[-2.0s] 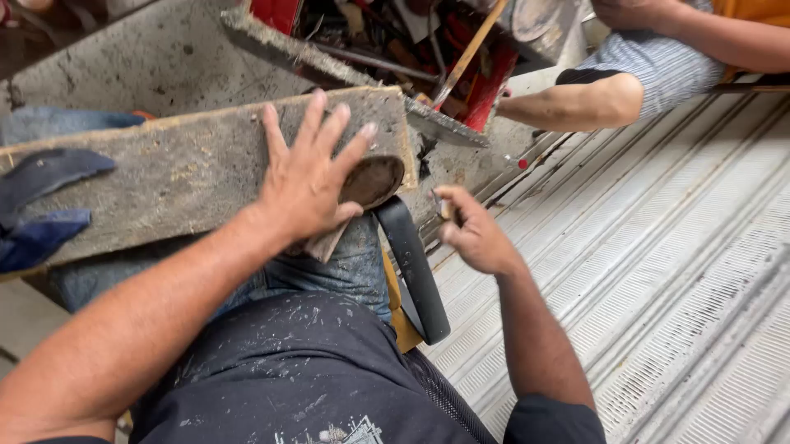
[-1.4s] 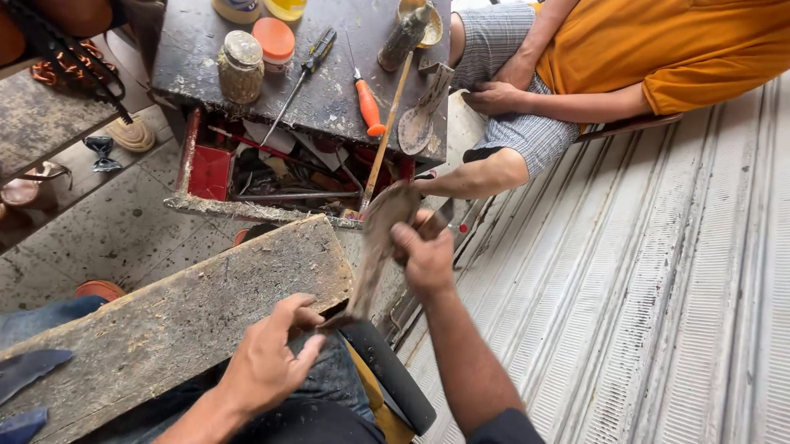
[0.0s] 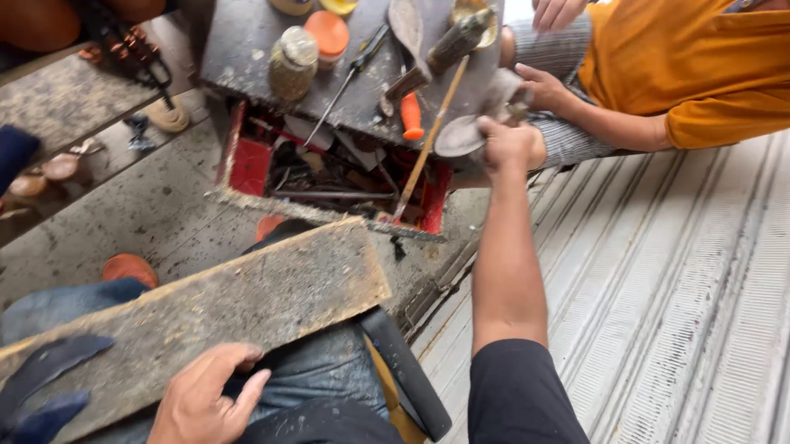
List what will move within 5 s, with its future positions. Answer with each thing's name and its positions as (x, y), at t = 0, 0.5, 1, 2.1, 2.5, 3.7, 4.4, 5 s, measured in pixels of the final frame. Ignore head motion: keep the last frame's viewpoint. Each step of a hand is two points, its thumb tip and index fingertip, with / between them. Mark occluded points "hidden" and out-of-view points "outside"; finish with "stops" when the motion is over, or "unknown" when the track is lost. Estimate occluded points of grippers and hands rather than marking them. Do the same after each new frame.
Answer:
worn brown high-heel shoe sole: (478, 122) (266, 318) (198, 366) (184, 358) (165, 334) (276, 279) (294, 245) (301, 241)
wooden-handled knife: (515, 116) (331, 331) (337, 375) (337, 375) (337, 375) (323, 366) (337, 296) (346, 273)
long thin wooden stick: (431, 138) (431, 138) (431, 138) (362, 124) (359, 165) stops
small wooden brush: hidden hidden hidden (412, 196) (494, 119) hidden hidden hidden
left hand: (264, 373)/(257, 356) (297, 318)/(304, 310) (236, 337)/(238, 315) (231, 338)/(229, 317) (230, 337)/(227, 316) (266, 276)/(268, 240) (281, 221)/(265, 217) (313, 321)/(301, 269)
right hand: (478, 122)/(495, 128) (315, 349)/(327, 318) (408, 238)/(408, 233) (417, 206)/(414, 186) (505, 98)/(519, 94) (333, 395)/(325, 365) (353, 305)/(334, 289) (339, 282)/(338, 274)

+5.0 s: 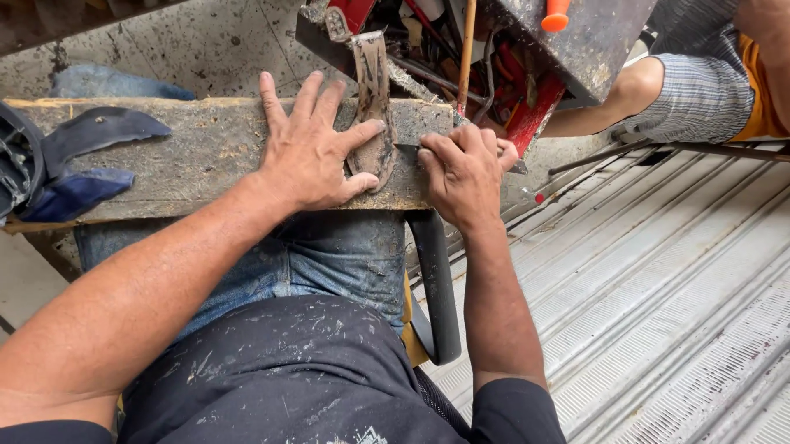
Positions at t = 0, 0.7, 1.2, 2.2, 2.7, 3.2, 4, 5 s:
worn brown high-heel shoe sole: (373, 117) (373, 115) (373, 121) (385, 125) (384, 128) (384, 125) (378, 156) (383, 175)
wooden-handled knife: (426, 149) (421, 142) (406, 186) (436, 175) (438, 149) (431, 184) (453, 178) (448, 171)
left hand: (378, 186)/(380, 127) (377, 191)/(377, 125) (373, 198)/(375, 133) (410, 182)/(417, 131) (406, 185)/(415, 133) (405, 189)/(411, 135) (398, 170)/(376, 150) (410, 188)/(406, 154)
right hand: (420, 151)/(421, 143) (410, 134)/(427, 139) (400, 181)/(415, 185) (432, 171)/(447, 171) (435, 148)/(449, 153) (425, 177)/(444, 190) (452, 174)/(462, 180) (449, 167)/(461, 180)

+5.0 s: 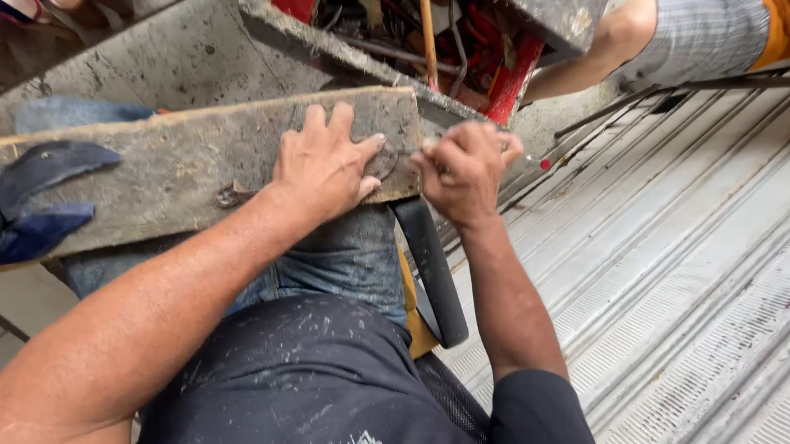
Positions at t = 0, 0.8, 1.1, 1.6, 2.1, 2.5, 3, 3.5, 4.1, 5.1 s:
wooden-handled knife: (420, 153) (414, 138) (407, 103) (401, 100) (399, 137) (401, 125) (395, 133) (397, 130) (396, 135) (403, 188)
left hand: (381, 176)/(372, 141) (351, 134)/(364, 110) (361, 147)/(360, 106) (367, 164)/(370, 98) (366, 166)/(368, 101) (367, 170)/(368, 100) (365, 173)/(368, 105) (363, 177)/(369, 106) (360, 175)/(367, 102) (351, 203)/(367, 108)
right hand: (417, 148)/(433, 160) (412, 135)/(423, 132) (400, 98)/(414, 96) (393, 95)/(410, 98) (388, 126)/(406, 132) (410, 99)/(423, 121) (401, 120)/(421, 136) (401, 112)/(418, 129) (400, 123)/(415, 134) (396, 183)/(402, 180)

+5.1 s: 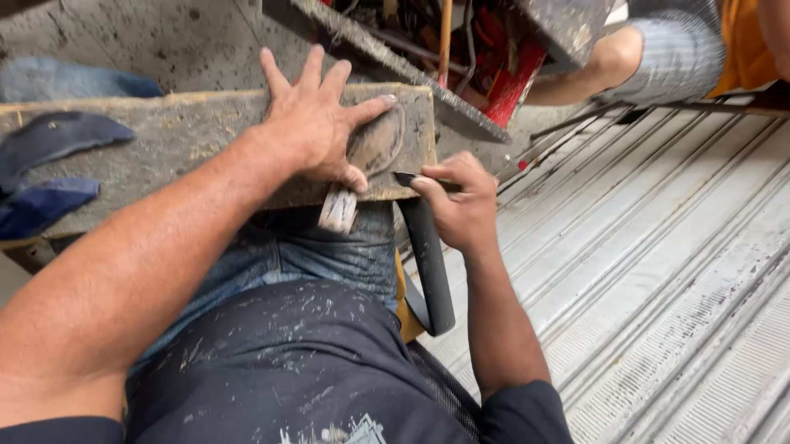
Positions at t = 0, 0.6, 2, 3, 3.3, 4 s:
wooden-handled knife: (423, 183) (428, 199) (424, 95) (413, 145) (410, 150) (420, 134)
left hand: (371, 194)/(389, 101) (380, 68)/(381, 80) (392, 141)/(375, 116) (388, 165)/(378, 111) (386, 166)/(378, 108) (382, 169)/(379, 109)
right hand: (416, 177)/(423, 174) (429, 204)/(431, 190) (425, 90)/(439, 98) (412, 138)/(427, 145) (411, 140)/(424, 148) (416, 136)/(429, 138)

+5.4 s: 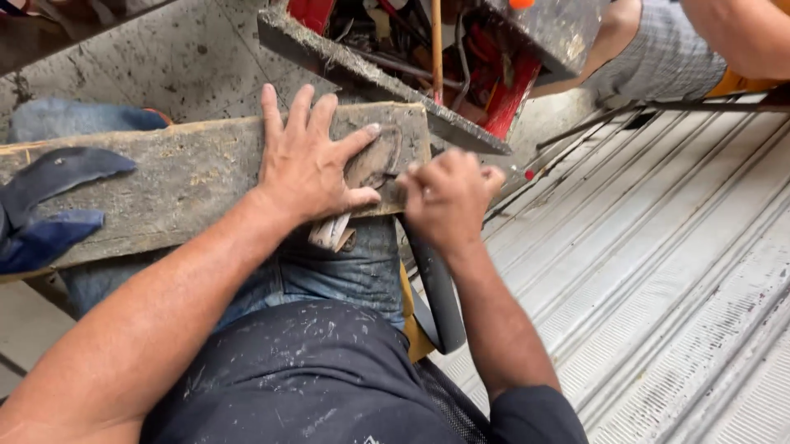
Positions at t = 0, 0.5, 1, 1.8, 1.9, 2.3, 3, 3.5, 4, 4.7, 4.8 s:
worn brown high-heel shoe sole: (363, 176) (360, 181) (364, 179) (375, 177) (380, 165) (397, 171) (390, 173) (387, 175) (385, 181) (383, 180) (385, 173)
wooden-handled knife: (401, 176) (397, 178) (423, 186) (443, 185) (438, 171) (439, 151) (426, 142) (423, 170) (418, 165) stops
left hand: (380, 203)/(371, 129) (375, 204)/(374, 131) (373, 237)/(384, 125) (363, 238)/(357, 195) (391, 230)/(371, 187) (404, 175)/(402, 128) (406, 194)/(398, 114) (404, 196)/(395, 115) (401, 210)/(393, 121) (395, 212)/(392, 121) (397, 208)/(393, 115)
right hand: (403, 174)/(413, 182) (406, 172)/(412, 181) (422, 191)/(424, 189) (435, 187)/(446, 171) (433, 173)/(443, 161) (435, 155)/(444, 144) (428, 145)/(437, 138) (419, 170)/(430, 165) (432, 163)/(434, 170) (421, 158)/(430, 168) (420, 155)/(428, 169)

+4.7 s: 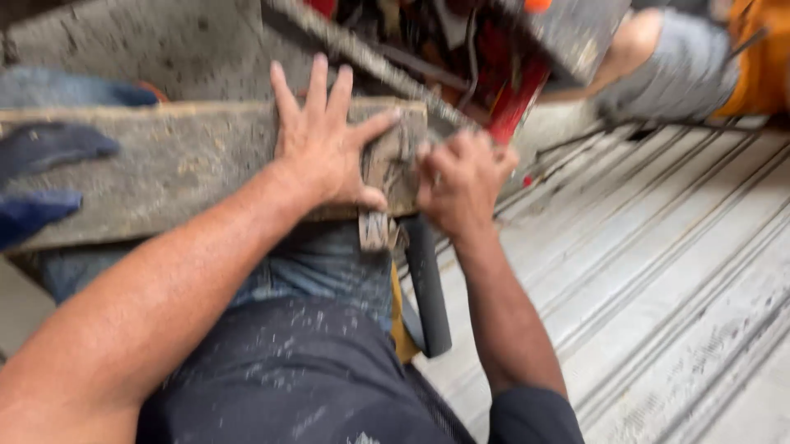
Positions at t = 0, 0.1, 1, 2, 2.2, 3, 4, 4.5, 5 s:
worn brown high-heel shoe sole: (380, 176) (383, 169) (381, 174) (380, 179) (382, 178) (380, 177) (376, 179) (394, 192) (402, 143)
wooden-handled knife: (416, 159) (413, 160) (414, 130) (422, 153) (415, 125) (401, 189) (418, 223) (440, 199) (403, 243)
left hand: (390, 210)/(394, 116) (393, 206)/(395, 109) (392, 210)/(391, 105) (391, 216)/(391, 110) (392, 213)/(395, 109) (391, 216)/(394, 110) (354, 234)/(395, 111) (425, 164)/(436, 156) (389, 180)/(390, 154)
right hand: (421, 157)/(429, 168) (420, 153)/(427, 168) (424, 130)/(427, 127) (428, 148)/(435, 151) (428, 123)/(429, 125) (401, 186)/(416, 192) (413, 228)/(421, 226) (440, 199)/(445, 186) (383, 248)/(402, 210)

